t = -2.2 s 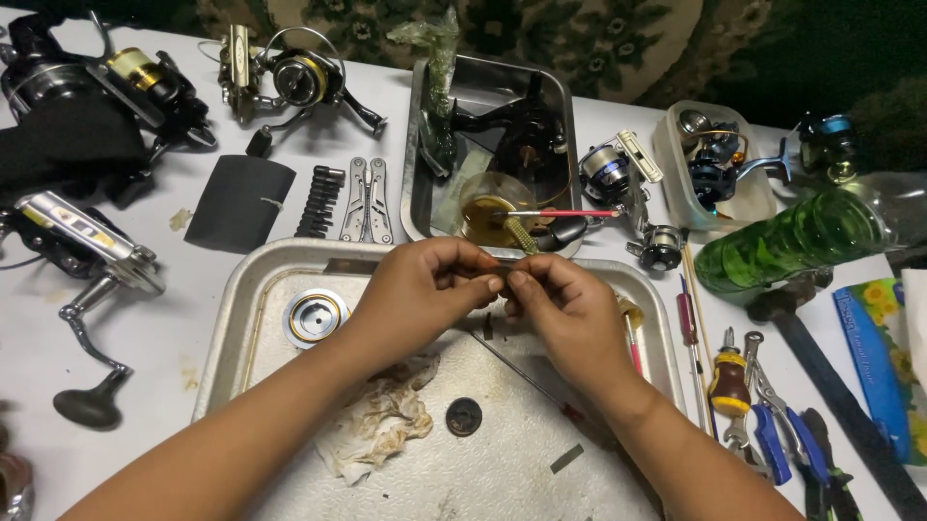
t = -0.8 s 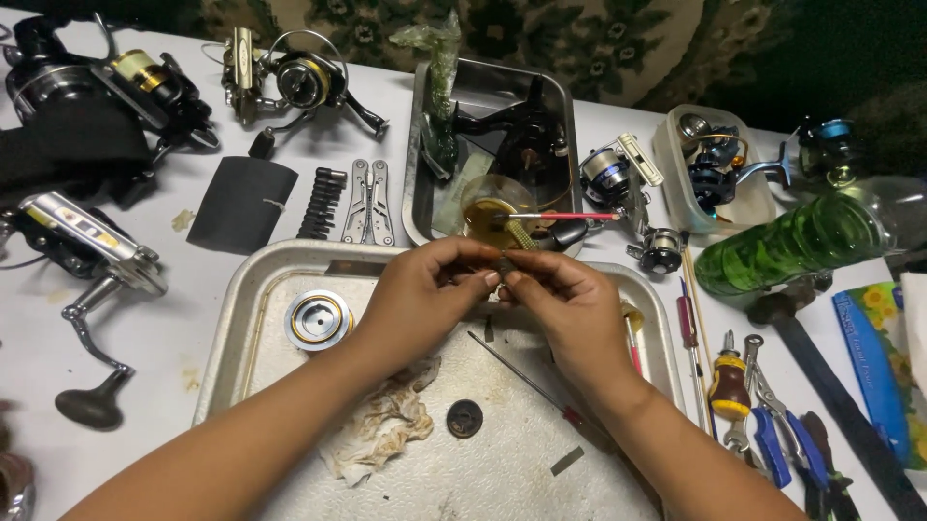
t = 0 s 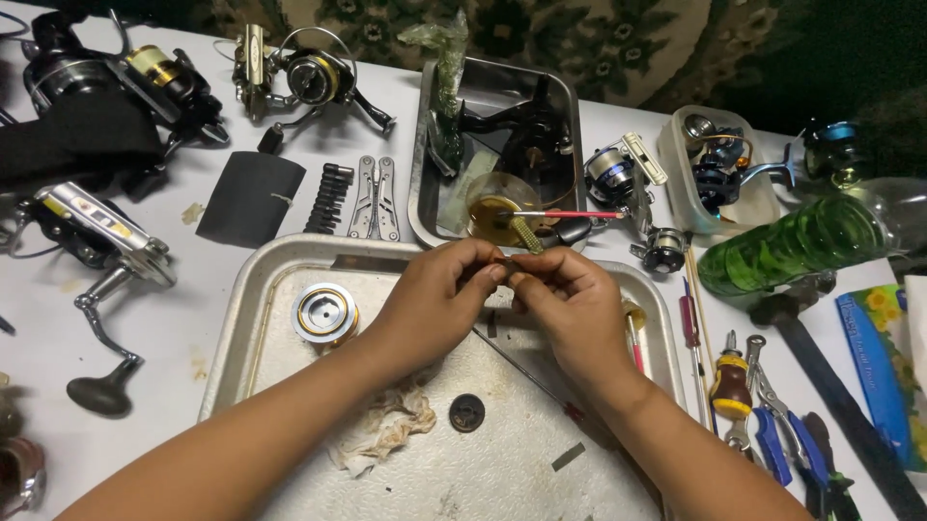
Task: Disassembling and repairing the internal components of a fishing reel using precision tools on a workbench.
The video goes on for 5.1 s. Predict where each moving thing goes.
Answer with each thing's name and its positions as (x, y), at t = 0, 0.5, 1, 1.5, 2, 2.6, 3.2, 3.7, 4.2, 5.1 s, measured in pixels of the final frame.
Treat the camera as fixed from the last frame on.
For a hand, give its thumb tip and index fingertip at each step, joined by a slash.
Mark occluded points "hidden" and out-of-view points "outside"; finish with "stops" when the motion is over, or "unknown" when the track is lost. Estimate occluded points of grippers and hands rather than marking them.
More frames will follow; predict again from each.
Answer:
left hand: (499, 268)/(506, 266) (500, 264)/(507, 267) (498, 264)/(503, 275) (496, 262)/(500, 286) (496, 263)/(498, 287) (508, 261)/(508, 275) (510, 265)/(512, 273) (513, 268)/(513, 278) (505, 264)/(505, 284) (495, 261)/(497, 250)

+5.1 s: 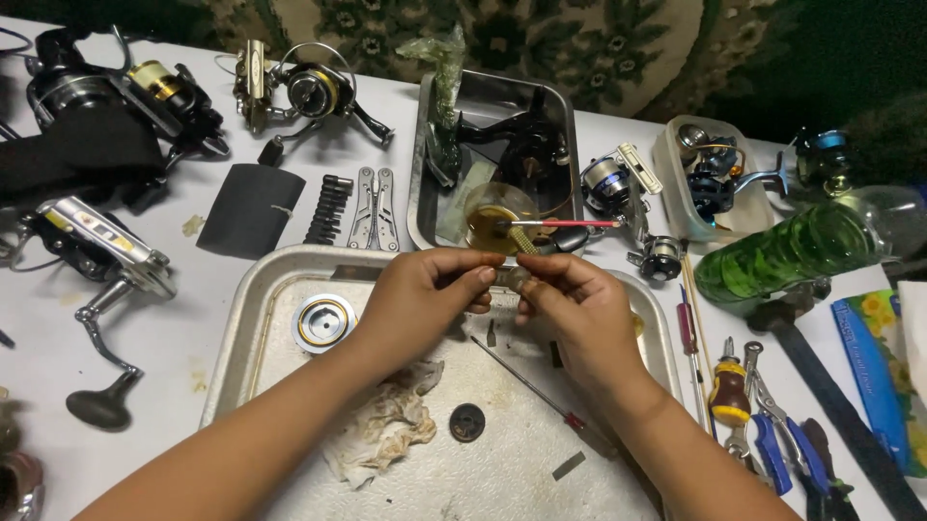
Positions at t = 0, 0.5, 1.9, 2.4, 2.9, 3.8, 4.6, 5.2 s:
left hand: (493, 273)/(495, 261) (488, 279)/(491, 260) (496, 283)/(497, 260) (501, 279)/(506, 273) (488, 274)/(497, 280) (497, 280)/(497, 297) (494, 274)/(496, 271) (492, 278)/(499, 275)
right hand: (523, 287)/(521, 260) (522, 282)/(525, 256) (519, 279)/(522, 264) (518, 284)/(524, 271) (507, 291)/(516, 283) (512, 293)/(517, 284) (516, 277)/(516, 269) (514, 278)/(507, 293)

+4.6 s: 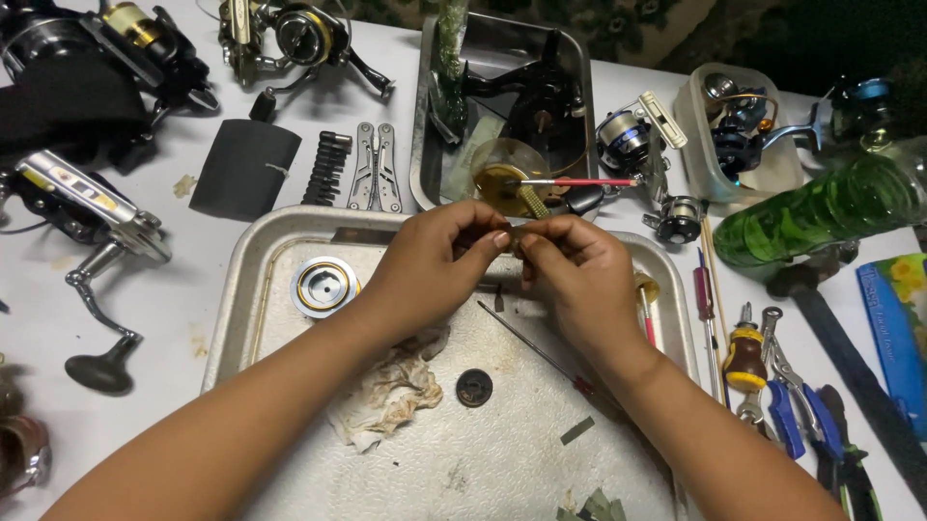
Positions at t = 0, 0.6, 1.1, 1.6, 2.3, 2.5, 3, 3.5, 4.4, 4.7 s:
left hand: (503, 234)/(505, 231) (501, 238)/(509, 235) (508, 241)/(510, 249) (506, 251)/(504, 262) (509, 245)/(516, 252) (507, 243)/(516, 252) (511, 244)/(517, 244) (501, 235)/(510, 250) (498, 231)/(505, 244) (493, 229)/(503, 242)
right hand: (527, 237)/(526, 229) (525, 238)/(517, 254) (529, 246)/(523, 267) (528, 248)/(522, 270) (536, 240)/(519, 262) (538, 244)/(522, 266) (538, 238)/(520, 258) (534, 242)/(517, 264) stops

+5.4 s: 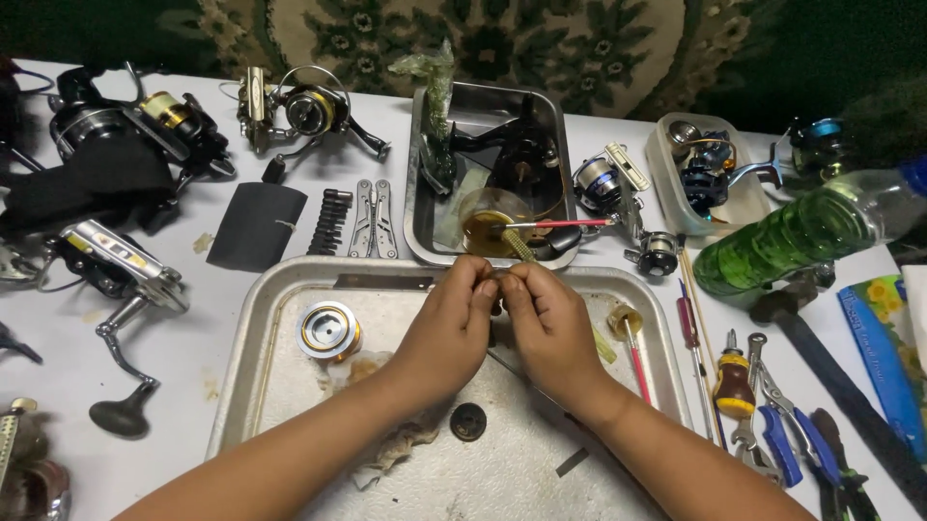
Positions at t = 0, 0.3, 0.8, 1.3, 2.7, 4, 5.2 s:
left hand: (487, 281)/(494, 287) (487, 278)/(493, 287) (486, 281)/(491, 298) (485, 282)/(490, 307) (484, 276)/(493, 272) (487, 278)/(493, 292) (486, 276)/(495, 289)

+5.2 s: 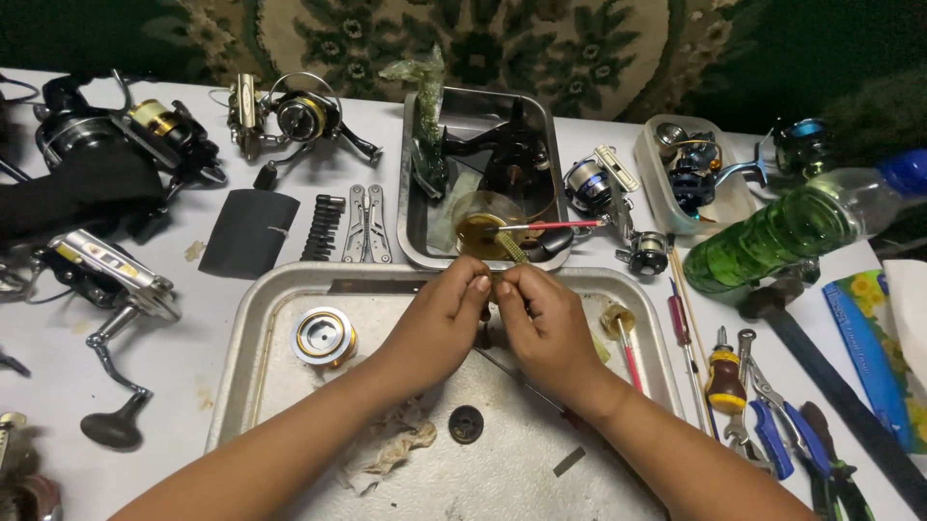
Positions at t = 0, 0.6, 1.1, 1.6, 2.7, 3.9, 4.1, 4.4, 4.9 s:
left hand: (482, 280)/(491, 293) (484, 285)/(494, 295) (489, 286)/(495, 290) (479, 285)/(488, 300) (482, 281)/(490, 303) (476, 273)/(484, 267) (475, 271)/(482, 264) (478, 277)/(483, 270) (483, 279)/(490, 265)
right hand: (506, 281)/(496, 298) (509, 285)/(497, 302) (509, 278)/(498, 297) (503, 282)/(495, 303) (502, 290)/(495, 308) (509, 272)/(503, 275) (509, 274)/(502, 277) (512, 273)/(504, 277) (505, 278)/(502, 290)

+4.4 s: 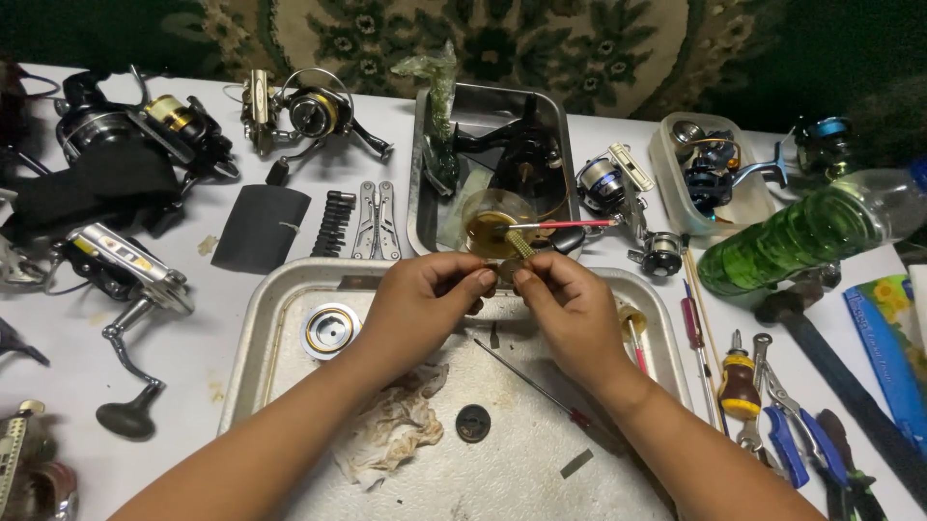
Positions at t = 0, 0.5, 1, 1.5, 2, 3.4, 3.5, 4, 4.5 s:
left hand: (486, 275)/(491, 268) (491, 277)/(499, 263) (490, 277)/(496, 280) (489, 283)/(494, 288) (481, 276)/(488, 284) (482, 272)/(486, 263) (486, 272)/(487, 262) (496, 287)/(500, 283) (489, 289)/(498, 292)
right hand: (521, 271)/(513, 276) (514, 277)/(511, 289) (508, 280)/(502, 284) (508, 276)/(504, 277) (512, 274)/(503, 264) (504, 285)/(497, 284) (510, 278)/(504, 280) (518, 281)/(510, 298) (511, 291)/(504, 301)

